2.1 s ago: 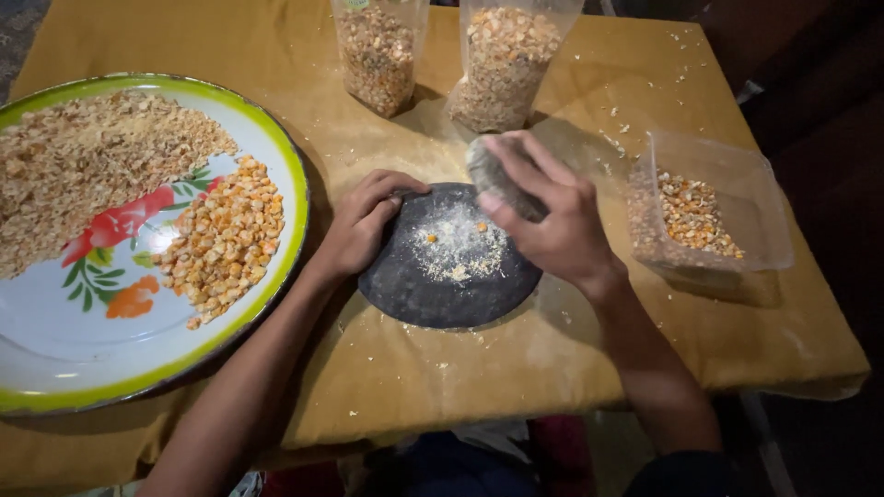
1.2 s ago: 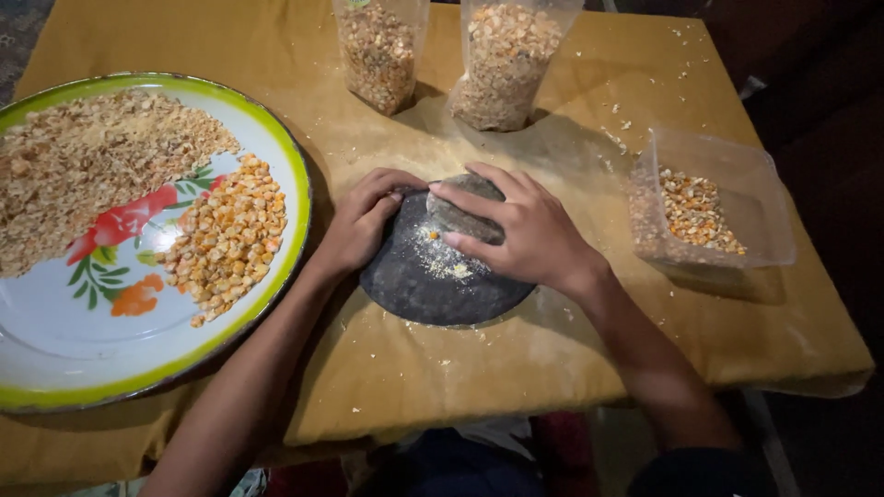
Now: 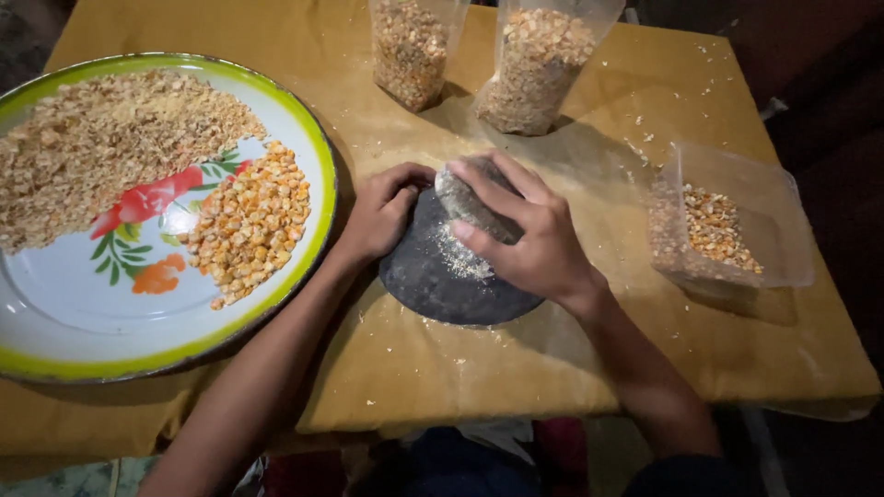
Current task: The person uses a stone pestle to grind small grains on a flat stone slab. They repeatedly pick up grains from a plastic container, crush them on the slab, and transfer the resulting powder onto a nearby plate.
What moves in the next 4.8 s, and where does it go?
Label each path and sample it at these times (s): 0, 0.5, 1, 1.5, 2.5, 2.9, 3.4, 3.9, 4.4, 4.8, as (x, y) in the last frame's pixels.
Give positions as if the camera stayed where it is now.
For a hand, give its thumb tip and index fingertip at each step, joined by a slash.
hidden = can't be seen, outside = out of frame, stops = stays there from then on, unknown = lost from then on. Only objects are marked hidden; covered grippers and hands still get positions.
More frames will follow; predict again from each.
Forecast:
grey stone pestle: (478, 199) (480, 194) (491, 197) (593, 181) stops
yellow corn kernel: (457, 232) (457, 232) (457, 232) (457, 232) (466, 228) (462, 230) (437, 224) (266, 232) hidden hidden
yellow corn kernel: (507, 223) (507, 223) (507, 223) (507, 223) (507, 223) (503, 222) (495, 218) (277, 226) hidden hidden
left hand: (415, 189)/(441, 173) (417, 191)/(442, 176) (413, 193)/(441, 176) (411, 194)/(436, 180) (459, 234)/(468, 224) (457, 234)/(465, 222) (438, 231)/(439, 219) (259, 247)/(258, 230) (335, 207)/(338, 192) (682, 237)/(653, 239)
right hand: (454, 232)/(455, 169) (455, 222)/(454, 159) (457, 248)/(484, 162) (609, 139)/(600, 152) (515, 218)/(509, 208) (507, 226)/(504, 217) (495, 225)/(492, 212) (278, 232)/(272, 216) (368, 239)/(361, 220) (743, 230)/(736, 214)

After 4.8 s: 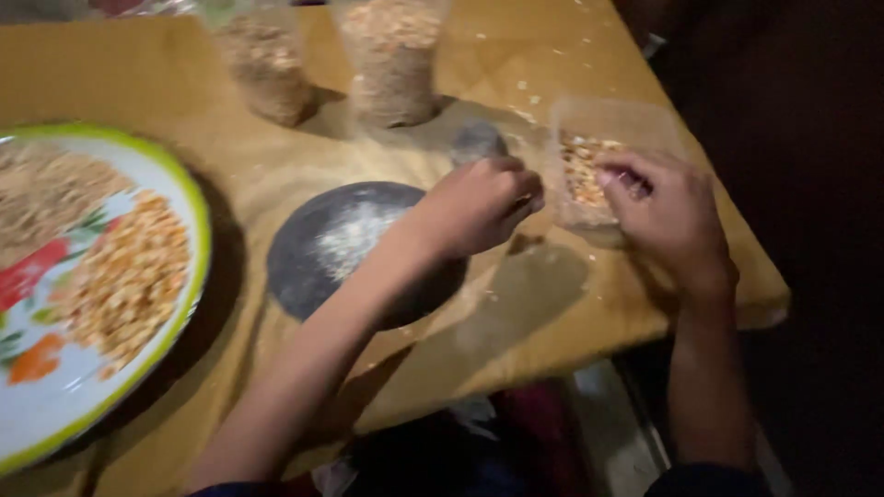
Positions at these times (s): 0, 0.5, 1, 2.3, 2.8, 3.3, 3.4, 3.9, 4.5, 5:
yellow corn kernel: hidden hidden hidden hidden (550, 154) (389, 227) (391, 226) (395, 222) (398, 231) (398, 231)
left hand: (545, 198)/(524, 205) (557, 205)/(560, 197) (554, 196)/(557, 181) (585, 167)/(579, 167) (454, 159)/(461, 154) (336, 247)/(339, 251) (339, 249)/(342, 248) (336, 244)/(333, 240) (310, 199)/(323, 180) (314, 203)/(326, 182)
right hand: (603, 177)/(595, 163) (625, 236)/(617, 209) (593, 226)/(594, 210) (606, 180)/(601, 175) (557, 154)/(556, 138) (390, 236)/(386, 226) (391, 231)/(388, 224) (396, 227)/(390, 219) (466, 145)/(496, 117) (458, 157)/(486, 120)

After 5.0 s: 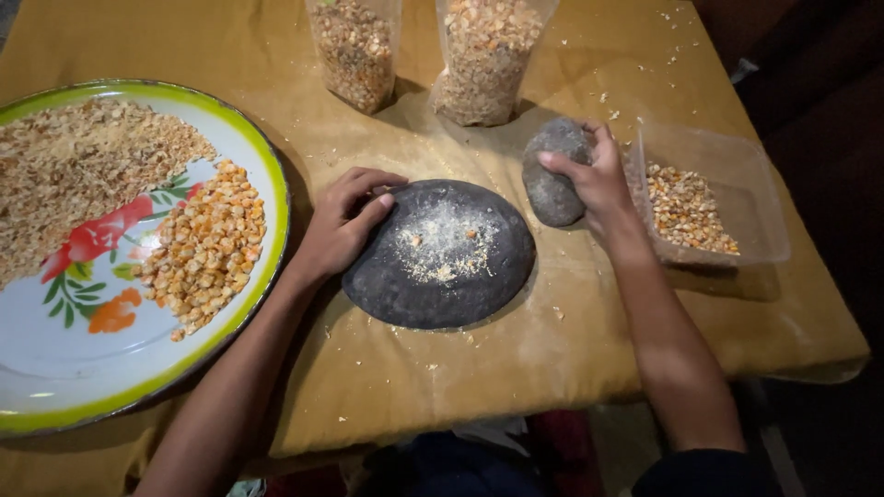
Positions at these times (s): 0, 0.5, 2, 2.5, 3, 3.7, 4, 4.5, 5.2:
grey stone pestle: (555, 171) (533, 179) (467, 215) (457, 218) (390, 236) (396, 224) (400, 219) (448, 211) (557, 179)
left hand: (392, 195)/(405, 175) (393, 198)/(404, 179) (391, 198)/(405, 176) (390, 198)/(405, 177) (373, 190)/(392, 176) (369, 192)/(393, 177) (368, 193)/(393, 176) (367, 194)/(392, 179) (365, 199)/(387, 185)
right hand: (537, 165)/(571, 131) (527, 183)/(528, 135) (442, 246)/(437, 194) (433, 248)/(427, 197) (369, 274)/(358, 223) (373, 259)/(368, 205) (381, 262)/(368, 208) (420, 253)/(424, 174) (564, 133)/(563, 136)

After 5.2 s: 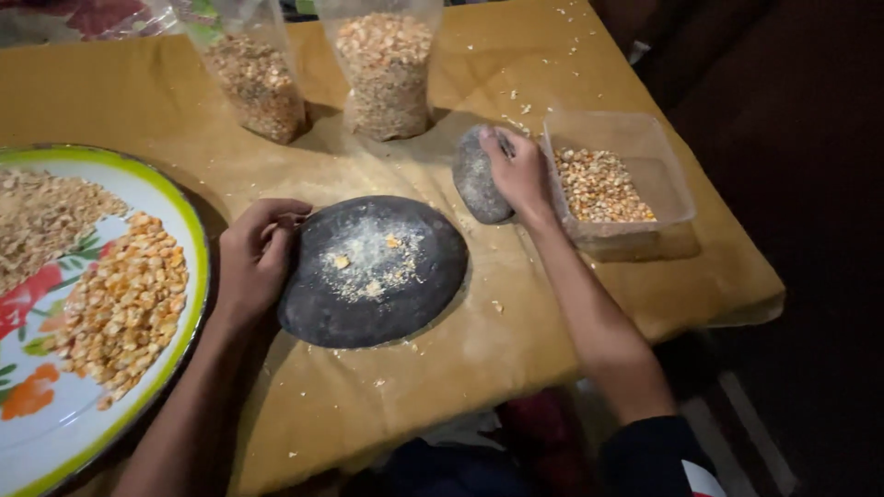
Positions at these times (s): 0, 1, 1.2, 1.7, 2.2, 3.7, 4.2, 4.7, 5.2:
yellow corn kernel: (341, 261) (341, 261) (344, 254) (346, 257) (260, 271) hidden hidden hidden hidden
yellow corn kernel: (392, 242) (392, 242) (390, 235) (395, 232) (309, 257) hidden hidden hidden hidden
left hand: (286, 225)/(306, 207) (336, 256)/(343, 239) (343, 261)/(348, 244) (344, 267)/(343, 251) (258, 284)/(255, 252) (517, 217)/(500, 215) (587, 188)/(586, 170) (594, 173)/(584, 172) (590, 173)/(583, 159)
right hand: (478, 129)/(480, 132) (395, 231)/(385, 219) (394, 237)/(385, 221) (393, 234)/(390, 227) (313, 264)/(309, 248) (592, 178)/(587, 169) (607, 205)/(602, 176) (615, 185)/(604, 176) (624, 182)/(615, 160)

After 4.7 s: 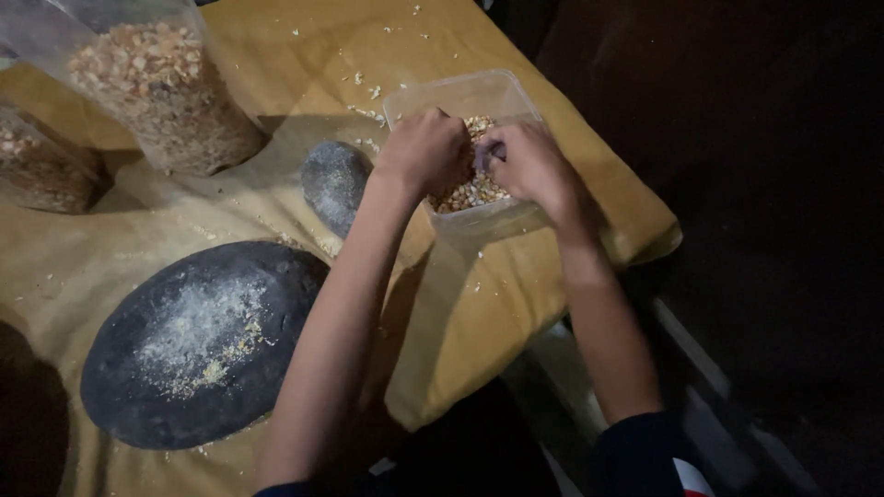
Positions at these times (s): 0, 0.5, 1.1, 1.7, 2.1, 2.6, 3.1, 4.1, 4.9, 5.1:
yellow corn kernel: hidden hidden hidden hidden hidden hidden hidden (270, 261) (161, 345) (162, 340)
yellow corn kernel: hidden hidden hidden hidden (479, 133) (482, 126) (483, 125) (292, 242) (224, 298) (220, 300)
left hand: (462, 156)/(453, 155) (461, 155)/(451, 141) (451, 148)/(456, 134) (448, 145)/(450, 134) (451, 138)/(453, 136) (431, 123)/(461, 85) (450, 156)/(451, 153) (251, 265)/(263, 256) (159, 355)/(163, 340) (161, 346)/(160, 335)
right hand: (489, 162)/(477, 155) (497, 157)/(481, 136) (471, 186)/(471, 169) (474, 166)/(484, 164) (483, 144)/(480, 139) (484, 130)/(483, 127) (486, 128)/(480, 123) (308, 235)/(294, 225) (242, 291)/(234, 282) (242, 297)/(238, 288)

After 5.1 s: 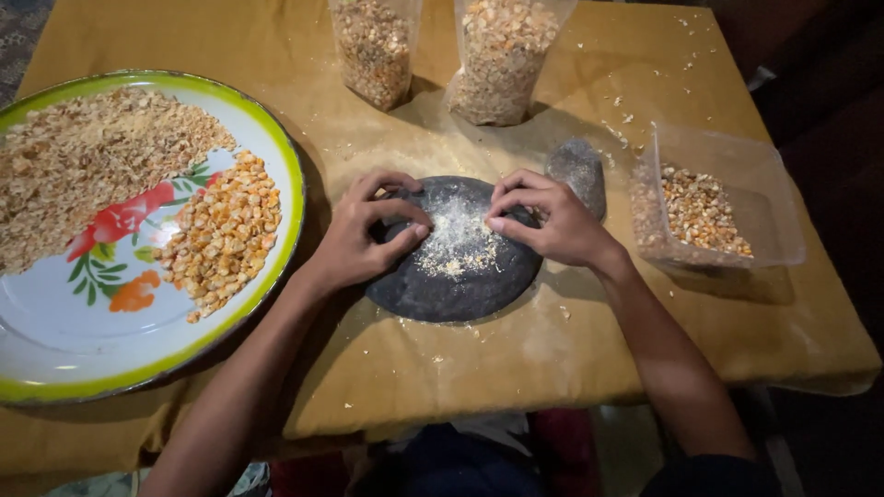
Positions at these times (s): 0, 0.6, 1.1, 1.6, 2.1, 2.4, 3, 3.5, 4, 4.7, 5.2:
grey stone pestle: (576, 178) (574, 182) (575, 182) (570, 196) (556, 181) (465, 229) (505, 191) (515, 182) (513, 185) (479, 217) (483, 215)
left hand: (428, 231)/(430, 223) (406, 198)/(420, 183) stops
right hand: (491, 226)/(490, 218) (552, 167)/(593, 137) (555, 169)/(594, 135) (582, 157)/(543, 149) (549, 181)/(539, 128) (438, 274)/(433, 222) (489, 212)/(491, 154) (494, 203)/(502, 148) (486, 200)/(494, 150) (455, 244)/(457, 198) (461, 239)/(460, 195)

